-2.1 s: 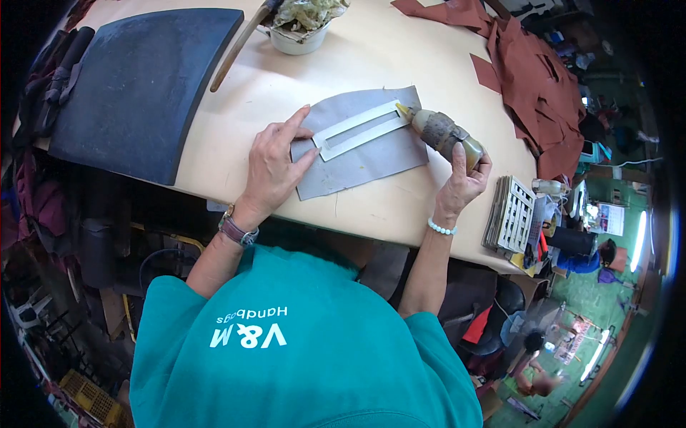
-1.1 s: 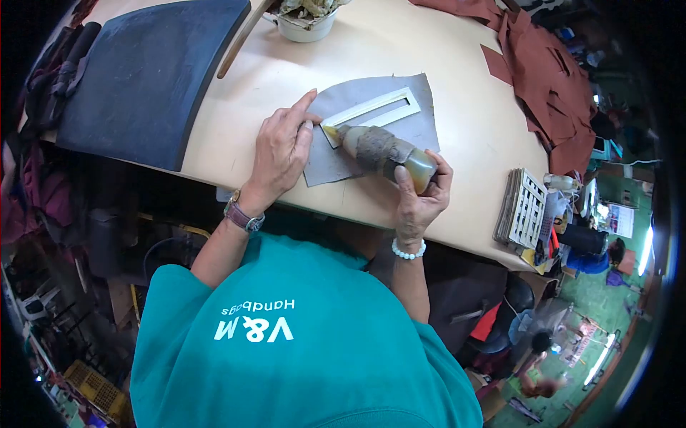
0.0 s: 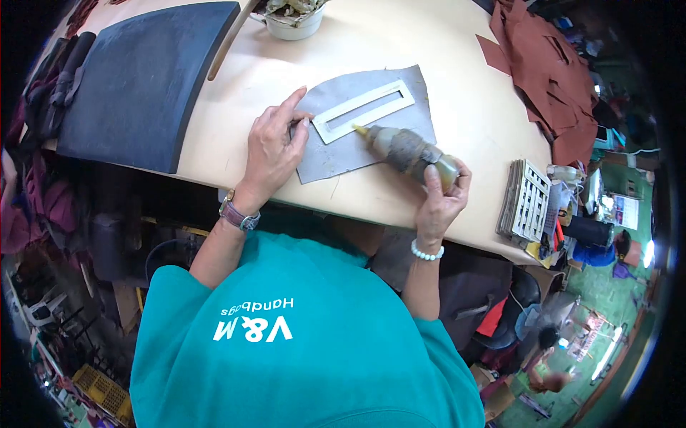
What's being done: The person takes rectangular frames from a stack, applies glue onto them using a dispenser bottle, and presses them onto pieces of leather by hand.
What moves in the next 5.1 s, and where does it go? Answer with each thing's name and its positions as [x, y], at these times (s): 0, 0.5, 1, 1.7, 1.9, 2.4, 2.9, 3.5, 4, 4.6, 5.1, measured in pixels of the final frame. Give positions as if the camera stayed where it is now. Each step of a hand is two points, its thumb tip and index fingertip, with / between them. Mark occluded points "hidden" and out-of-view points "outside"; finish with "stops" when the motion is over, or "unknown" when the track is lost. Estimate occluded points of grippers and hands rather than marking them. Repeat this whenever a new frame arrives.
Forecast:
glue dispenser bottle: [408, 153] [450, 155] [421, 164] [421, 164] [421, 164] [421, 164] [421, 164] [428, 168] [471, 139] [453, 116] [455, 116]
white rectangular frame: [363, 110] [363, 110] [365, 112] [390, 100] [512, 136] [537, 205] [528, 204] hidden hidden hidden hidden
left hand: [300, 123]/[304, 87] [312, 126]/[305, 88] [319, 137]/[311, 89] [315, 134]/[312, 90] [314, 133]/[308, 90] [311, 126]/[306, 89] [307, 125]/[302, 89] [312, 126]/[307, 90] stops
right hand: [427, 167]/[449, 157] [478, 179]/[479, 165] [426, 101]/[421, 97] [458, 84]/[454, 69] [562, 141]/[564, 126] [563, 218]/[565, 211] [555, 210]/[560, 206] [446, 187]/[463, 168] [485, 159]/[504, 147] [460, 119]/[489, 115] [464, 120]/[489, 118]

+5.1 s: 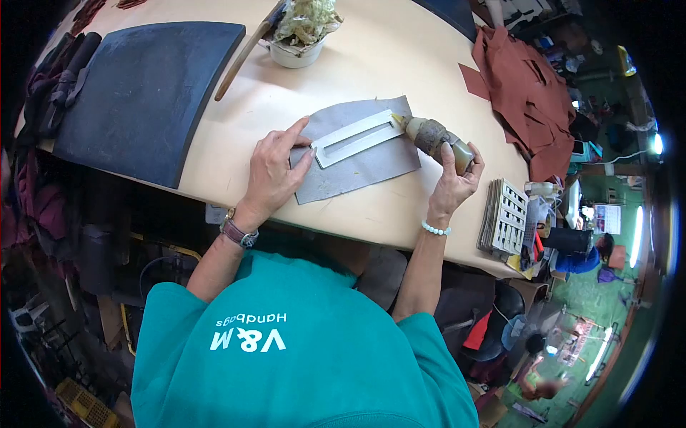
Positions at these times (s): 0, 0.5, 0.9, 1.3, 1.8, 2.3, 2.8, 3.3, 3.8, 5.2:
glue dispenser bottle: [437, 142] [396, 157] [401, 171] [441, 165] [430, 169] [429, 171] [362, 202] [433, 178] [443, 187] [443, 187]
white rectangular frame: [358, 138] [358, 138] [358, 138] [358, 138] [349, 144] [350, 145] [356, 142] [356, 142] [354, 144] [514, 238]
right hand: [446, 146]/[468, 143] [406, 165]/[432, 154] [424, 178]/[432, 169] [455, 172]/[466, 172] [443, 179]/[458, 177] [435, 180]/[456, 178] [368, 213]/[397, 199] [445, 193]/[454, 196] [392, 139]/[395, 137] [538, 237]/[539, 235]

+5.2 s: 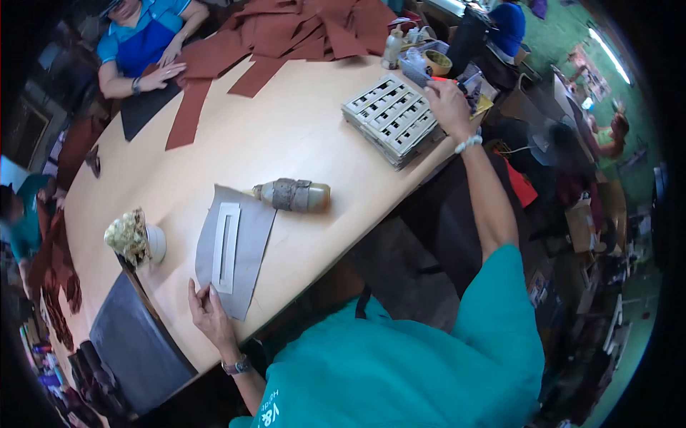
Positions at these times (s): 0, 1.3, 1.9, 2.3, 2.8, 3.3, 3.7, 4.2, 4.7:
glue dispenser bottle: [293, 196] [252, 185] [251, 193] [245, 197] [245, 196] [239, 247] [250, 214] [250, 194] [245, 218]
left hand: [210, 291]/[191, 280] [226, 292]/[191, 282] stops
right hand: [427, 88]/[428, 84] [262, 184]/[268, 153] [256, 196]/[261, 163] [260, 206]/[253, 173] [261, 205]/[252, 176] [258, 251]/[244, 223] [262, 215]/[266, 188] [255, 191]/[264, 168] [253, 215]/[255, 189]

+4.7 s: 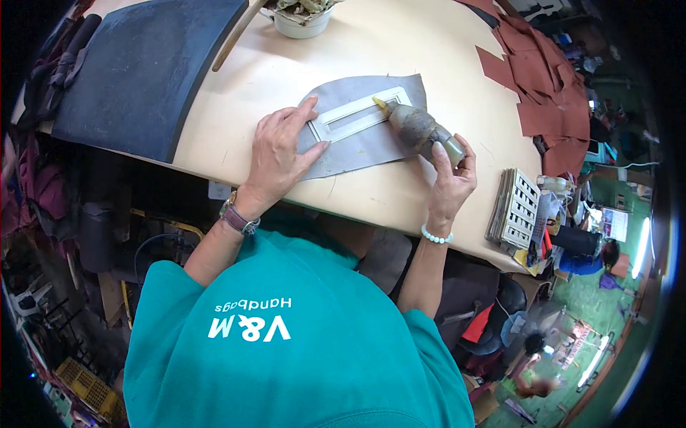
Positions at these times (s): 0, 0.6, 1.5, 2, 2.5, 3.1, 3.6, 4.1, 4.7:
glue dispenser bottle: [422, 133] [389, 151] [449, 150] [412, 161] [411, 169] [422, 167] stops
white rectangular frame: [361, 116] [361, 116] [361, 116] [361, 116] [361, 116] [369, 118] [369, 118] [557, 168] [536, 223]
left hand: [321, 145]/[315, 96] [320, 144]/[305, 83] [320, 146]/[311, 88] [319, 141]/[314, 89] [311, 132]/[309, 90] [315, 139]/[311, 91] [314, 139]/[311, 95] stops
right hand: [436, 145]/[454, 134] [419, 161]/[422, 145] [463, 165]/[475, 159] [426, 178]/[446, 164] [432, 191]/[439, 173] [429, 116]/[425, 111] [427, 100]/[422, 96] [555, 206]/[559, 201] [532, 247]/[533, 244]

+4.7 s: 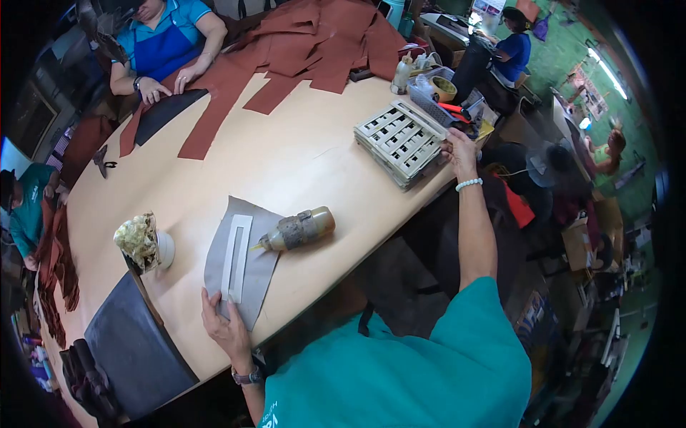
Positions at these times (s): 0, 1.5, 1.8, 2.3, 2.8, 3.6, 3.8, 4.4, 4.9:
glue dispenser bottle: [300, 230] [270, 198] [271, 198] [273, 202] [264, 247] [291, 200] [291, 206] [287, 227] [280, 258]
right hand: [448, 133]/[447, 128] [274, 206]/[280, 175] [275, 205]/[279, 175] [277, 211]/[283, 181] [269, 256]/[267, 226] [295, 208]/[300, 182] [296, 213]/[301, 187] [291, 235]/[293, 207] [292, 259]/[291, 237]

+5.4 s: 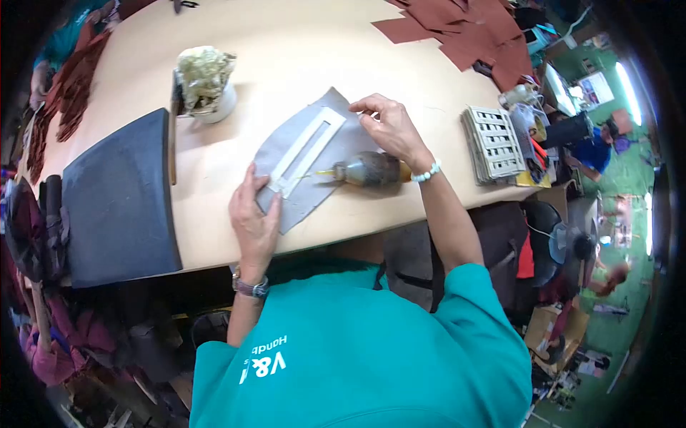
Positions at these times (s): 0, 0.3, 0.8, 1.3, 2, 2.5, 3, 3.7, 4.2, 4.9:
glue dispenser bottle: [371, 170] [371, 170] [371, 170] [371, 170] [371, 170] [376, 165] [379, 114] [379, 113] [376, 116] [339, 170]
white rectangular frame: [307, 151] [306, 152] [321, 129] [506, 134] [515, 145] hidden hidden hidden hidden hidden
right hand: [364, 118]/[354, 111] [345, 114]/[335, 112] [359, 89]/[355, 90] [516, 168]/[521, 161] [521, 173]/[529, 168] [391, 182]/[399, 148] [402, 119]/[412, 99] [392, 119]/[409, 97] [391, 118]/[404, 99] [360, 168]/[365, 144]

